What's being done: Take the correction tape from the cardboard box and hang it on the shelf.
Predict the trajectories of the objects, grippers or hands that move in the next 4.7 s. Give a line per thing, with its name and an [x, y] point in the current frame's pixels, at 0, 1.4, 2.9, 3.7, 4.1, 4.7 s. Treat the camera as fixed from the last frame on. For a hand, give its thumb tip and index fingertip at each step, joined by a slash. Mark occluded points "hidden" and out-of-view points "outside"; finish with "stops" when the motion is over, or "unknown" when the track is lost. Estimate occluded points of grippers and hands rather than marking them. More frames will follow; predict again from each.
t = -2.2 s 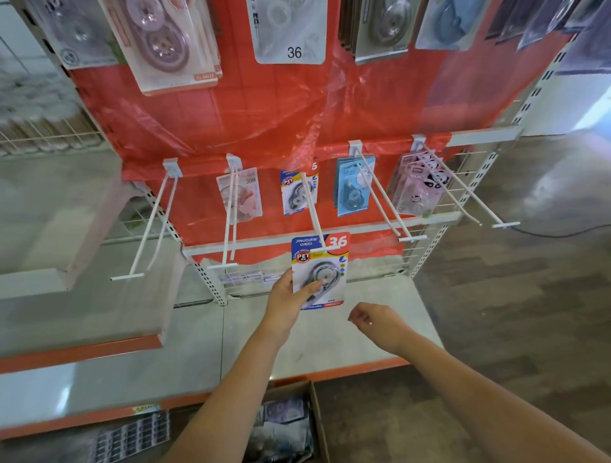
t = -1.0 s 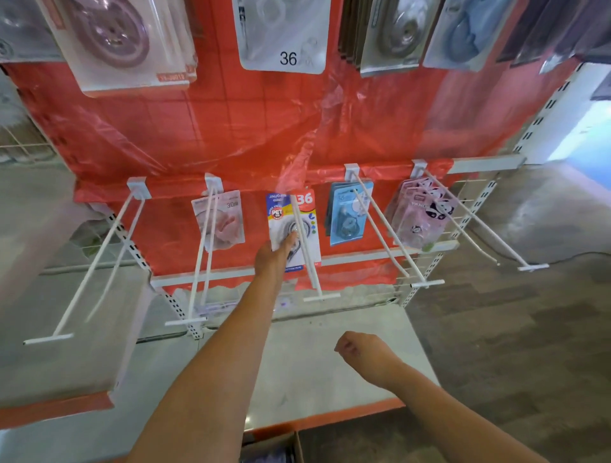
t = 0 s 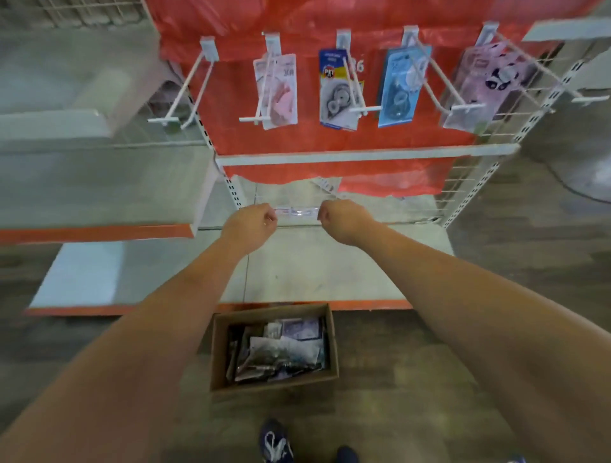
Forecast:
white 36 correction tape pack: hidden [270, 347] [263, 344] [255, 318] [237, 317] [92, 226]
white 36 correction tape pack: hidden [294, 350] [292, 343] [287, 320] [285, 310] [224, 196]
left hand: [271, 219]/[272, 218] [257, 345]/[260, 337] [254, 336]/[258, 332] [247, 299]/[250, 301] [222, 288]/[227, 289] [34, 132]/[80, 158]
right hand: [330, 212]/[325, 212] [296, 346]/[294, 339] [290, 348]/[292, 340] [287, 318]/[284, 315] [298, 299]/[285, 302] [263, 150]/[237, 161]

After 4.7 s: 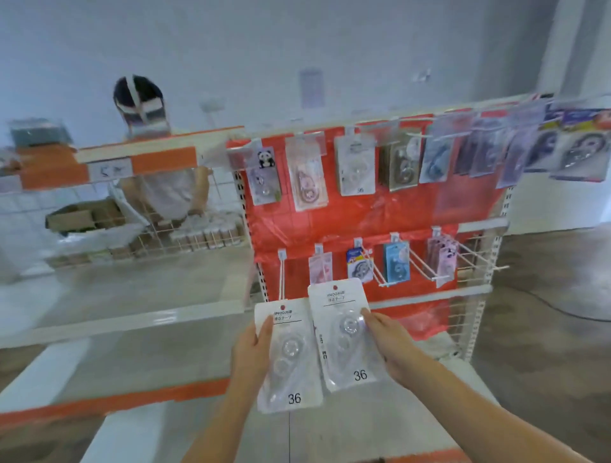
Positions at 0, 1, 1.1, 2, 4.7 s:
white 36 correction tape pack: [288, 355] [350, 218] [348, 216] [335, 216] [370, 160]
white 36 correction tape pack: [346, 334] [388, 190] [385, 183] [366, 171] hidden
left hand: [271, 315]/[278, 324] [322, 195]/[332, 201] [318, 195]/[329, 203] [309, 198]/[318, 204] [345, 167]/[337, 182]
right hand: [361, 312]/[350, 318] [404, 171]/[394, 182] [399, 164]/[390, 180] [385, 152]/[378, 163] [419, 208]/[413, 211]

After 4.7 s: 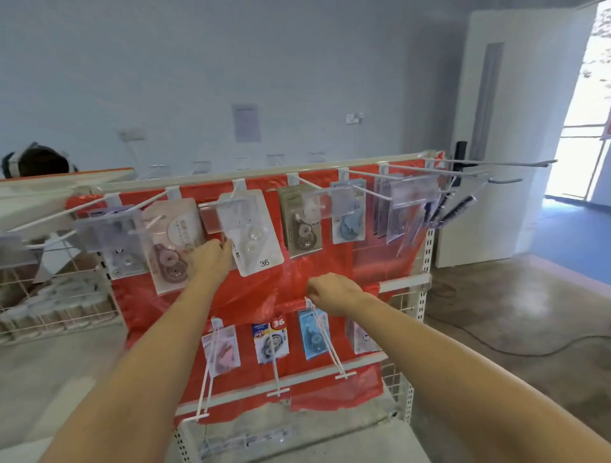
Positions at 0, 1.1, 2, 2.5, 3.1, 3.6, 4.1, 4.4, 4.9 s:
left hand: [226, 237]/[220, 254] outside outside outside outside outside outside outside outside
right hand: [314, 292]/[310, 292] outside outside outside outside outside outside outside outside

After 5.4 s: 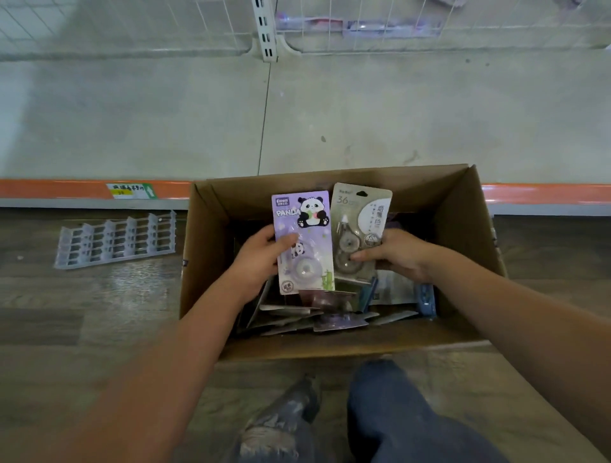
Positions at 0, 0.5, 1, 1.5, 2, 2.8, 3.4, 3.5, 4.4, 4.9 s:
purple panda correction tape pack: [304, 242] [311, 175] hidden hidden hidden hidden hidden hidden hidden hidden
gray-brown correction tape pack: [359, 232] [506, 190] hidden hidden hidden hidden hidden hidden hidden hidden
left hand: [296, 237]/[299, 229] [295, 211]/[305, 205] unknown
right hand: [352, 261]/[345, 244] [501, 254]/[452, 224] unknown

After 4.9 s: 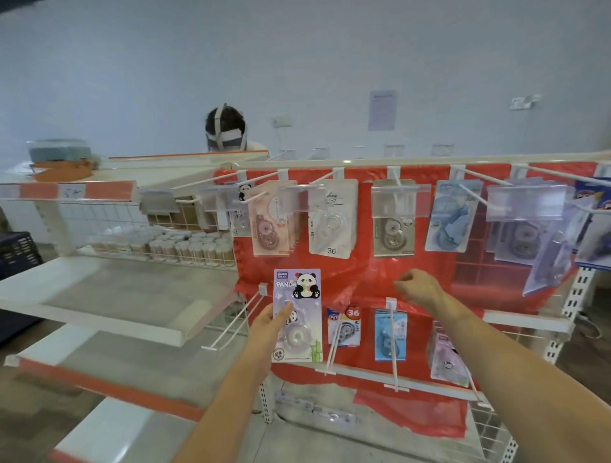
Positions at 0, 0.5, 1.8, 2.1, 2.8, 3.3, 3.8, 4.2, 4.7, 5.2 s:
purple panda correction tape pack: [297, 315] [234, 305] [172, 235] [179, 234] [239, 210] stops
left hand: [299, 298]/[303, 296] [236, 295]/[243, 292] [172, 227]/[183, 223] [186, 229]/[189, 228] [239, 216]/[240, 223] [239, 257]/[240, 262] [214, 369]/[212, 364] outside outside outside
right hand: [395, 286]/[400, 290] [331, 297]/[328, 294] [217, 292]/[223, 291] [223, 298]/[231, 297] [269, 300]/[270, 306] [283, 304]/[289, 303] [246, 391]/[251, 380] outside outside outside

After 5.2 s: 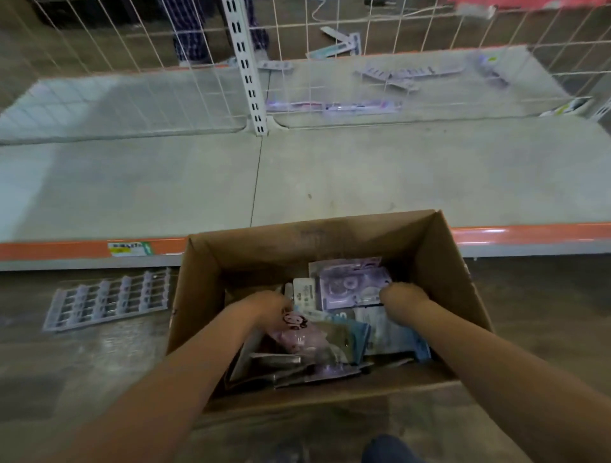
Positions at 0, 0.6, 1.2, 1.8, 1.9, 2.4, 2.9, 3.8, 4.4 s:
pink panda correction tape pack: [304, 335] [311, 328] [309, 328] [304, 321] [307, 322] [295, 288] hidden hidden hidden
blue and white 36 correction tape pack: [384, 330] [384, 330] [353, 320] [358, 331] [358, 330] [375, 316] outside hidden hidden
left hand: [291, 324]/[289, 315] [295, 315]/[291, 311] [290, 314]/[294, 304] [304, 300]/[308, 292] [306, 320]/[308, 296] [283, 291]/[290, 289] [202, 141]/[246, 161] unknown
right hand: [390, 299]/[385, 296] [381, 313]/[375, 308] [345, 303]/[350, 312] [340, 342]/[356, 309] [342, 340]/[362, 306] [367, 318]/[360, 310] unknown

